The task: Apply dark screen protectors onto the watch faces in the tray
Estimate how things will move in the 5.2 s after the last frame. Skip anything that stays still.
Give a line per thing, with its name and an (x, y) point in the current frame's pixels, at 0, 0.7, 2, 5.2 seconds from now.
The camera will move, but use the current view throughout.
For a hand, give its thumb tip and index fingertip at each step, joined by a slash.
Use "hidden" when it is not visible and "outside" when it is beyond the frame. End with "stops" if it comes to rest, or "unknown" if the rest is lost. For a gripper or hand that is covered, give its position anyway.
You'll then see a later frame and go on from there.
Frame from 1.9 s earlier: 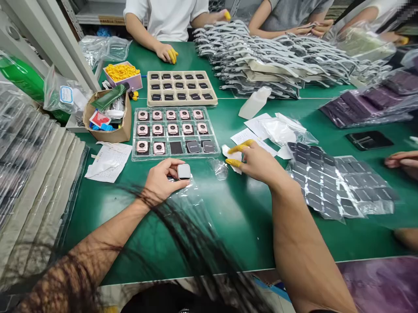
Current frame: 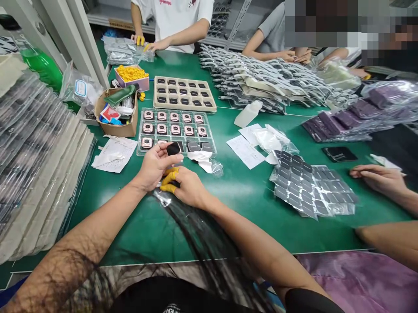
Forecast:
pink square smartwatch body: (173, 149) (189, 173) (189, 175) (176, 143)
dark screen protector: hidden (193, 171) (190, 174) (176, 143)
clear plastic backing sheet: (175, 205) (196, 194) stops
left hand: (184, 157)/(172, 146) (196, 183)/(191, 166) (192, 183)/(193, 167) (328, 243)/(309, 268)
right hand: (164, 188)/(161, 192) (197, 165)/(198, 167) (192, 169)/(195, 168) (174, 143)/(176, 137)

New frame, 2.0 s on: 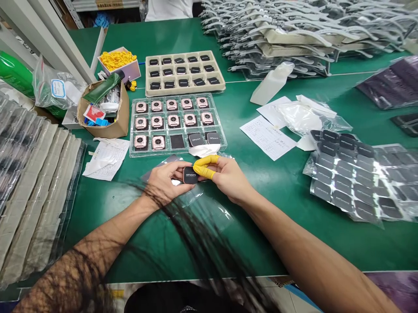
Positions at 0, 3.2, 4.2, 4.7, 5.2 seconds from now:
pink square smartwatch body: (190, 176) (175, 137) stops
pink square smartwatch body: (158, 143) (158, 143) (168, 160) (182, 171) (179, 169)
dark screen protector: (191, 176) (175, 137) stops
left hand: (192, 186)/(193, 167) outside (166, 156)/(156, 143) (187, 183)/(179, 158) (186, 183)/(175, 153)
right hand: (190, 173)/(195, 168) (171, 138)/(173, 130) (193, 154)/(188, 147) (179, 165)/(176, 168) (173, 169)/(172, 160)

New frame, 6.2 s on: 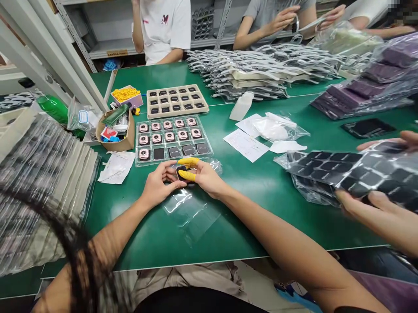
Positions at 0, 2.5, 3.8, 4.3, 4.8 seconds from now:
pink square smartwatch body: (182, 173) (172, 170) (192, 201) (184, 180) (166, 162)
crumpled white wiping cloth: hidden (176, 163) (205, 152) stops
clear plastic backing sheet: (190, 207) (190, 207) (190, 207) (190, 207) (187, 215)
left hand: (187, 185)/(177, 163) (185, 179)/(174, 165) (190, 208)/(199, 200) (186, 189)/(184, 175) (173, 172)/(165, 157)
right hand: (177, 174)/(178, 165) (172, 167)/(172, 165) (182, 173)/(180, 166) stops

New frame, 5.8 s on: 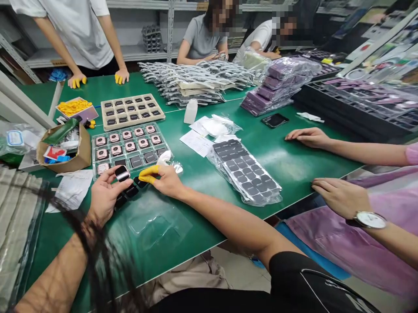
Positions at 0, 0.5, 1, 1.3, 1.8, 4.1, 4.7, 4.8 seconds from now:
pink square smartwatch body: (122, 174) (132, 179) (138, 181) (143, 186) (143, 186) (113, 164) (121, 168) (121, 168)
dark screen protector: (140, 182) (146, 180) (144, 183) (143, 185) (143, 186) (113, 164) (121, 168) (121, 168)
left hand: (134, 180)/(121, 167) (136, 185)/(131, 174) (147, 190)/(138, 176) (148, 194)/(142, 179) (149, 195)/(143, 180) (125, 169)/(116, 159) (109, 173)/(105, 173) (109, 174)/(105, 176)
right hand: (140, 179)/(138, 180) (147, 178)/(147, 170) (139, 183)/(144, 176) (139, 184)/(146, 180) (138, 185)/(146, 181) (135, 195)/(131, 181) (138, 198)/(132, 187) (138, 198)/(133, 187)

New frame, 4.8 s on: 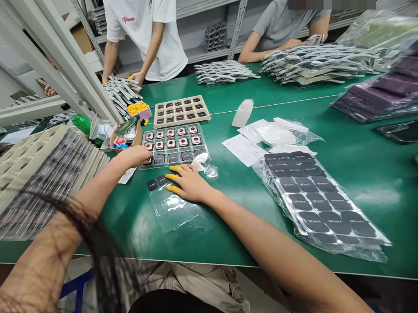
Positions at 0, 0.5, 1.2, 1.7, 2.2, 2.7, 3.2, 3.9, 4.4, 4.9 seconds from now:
pink square smartwatch body: (147, 159) (166, 174) (166, 173) (168, 179) (168, 179) (170, 178) (140, 159) (151, 165) (157, 169) (166, 179)
crumpled white wiping cloth: (200, 161) (200, 161) (197, 169) (173, 180) (173, 184) (186, 175) (198, 160) stops
left hand: (150, 162)/(147, 163) (172, 173)/(170, 172) (177, 183)/(169, 169) (178, 188)/(175, 174) (177, 189)/(175, 174) (178, 189)/(175, 173) (152, 163)/(145, 156) (162, 170)/(160, 161) (165, 176)/(162, 163) (174, 187)/(175, 173)
right hand: (168, 187)/(166, 177) (174, 174)/(166, 170) (198, 164)/(200, 161) (173, 179)/(168, 180) (171, 177)/(172, 176) (177, 168)/(178, 168) (164, 180)/(166, 170) (170, 174)/(170, 175) (171, 172)/(178, 170) (167, 175)/(175, 175)

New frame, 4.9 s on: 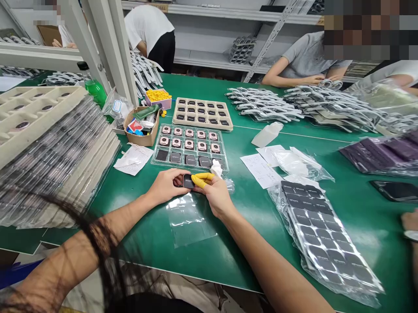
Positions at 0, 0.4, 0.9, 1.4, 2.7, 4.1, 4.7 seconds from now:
pink square smartwatch body: (187, 181) (188, 182) (187, 182) (184, 177) (161, 151) (163, 154) (163, 154)
pink square smartwatch body: (164, 141) (164, 141) (164, 141) (164, 141) hidden (188, 178) (189, 182)
crumpled white wiping cloth: (217, 168) (217, 168) (217, 168) (217, 168) (217, 168) (220, 167) (197, 181)
dark screen protector: (189, 181) (188, 182) (188, 182) (184, 177) (161, 151) (163, 154) (163, 154)
left hand: (189, 191)/(192, 176) (188, 191)/(193, 177) (188, 191)/(193, 177) (189, 188)/(188, 171) (160, 139)/(161, 143) (194, 191)/(189, 174) (192, 193)/(190, 177)
right hand: (189, 178)/(194, 178) (189, 179)/(194, 178) (189, 178)/(194, 178) (186, 190)/(183, 172) (181, 183)/(178, 180) (214, 168)/(211, 167) (190, 179)/(189, 179)

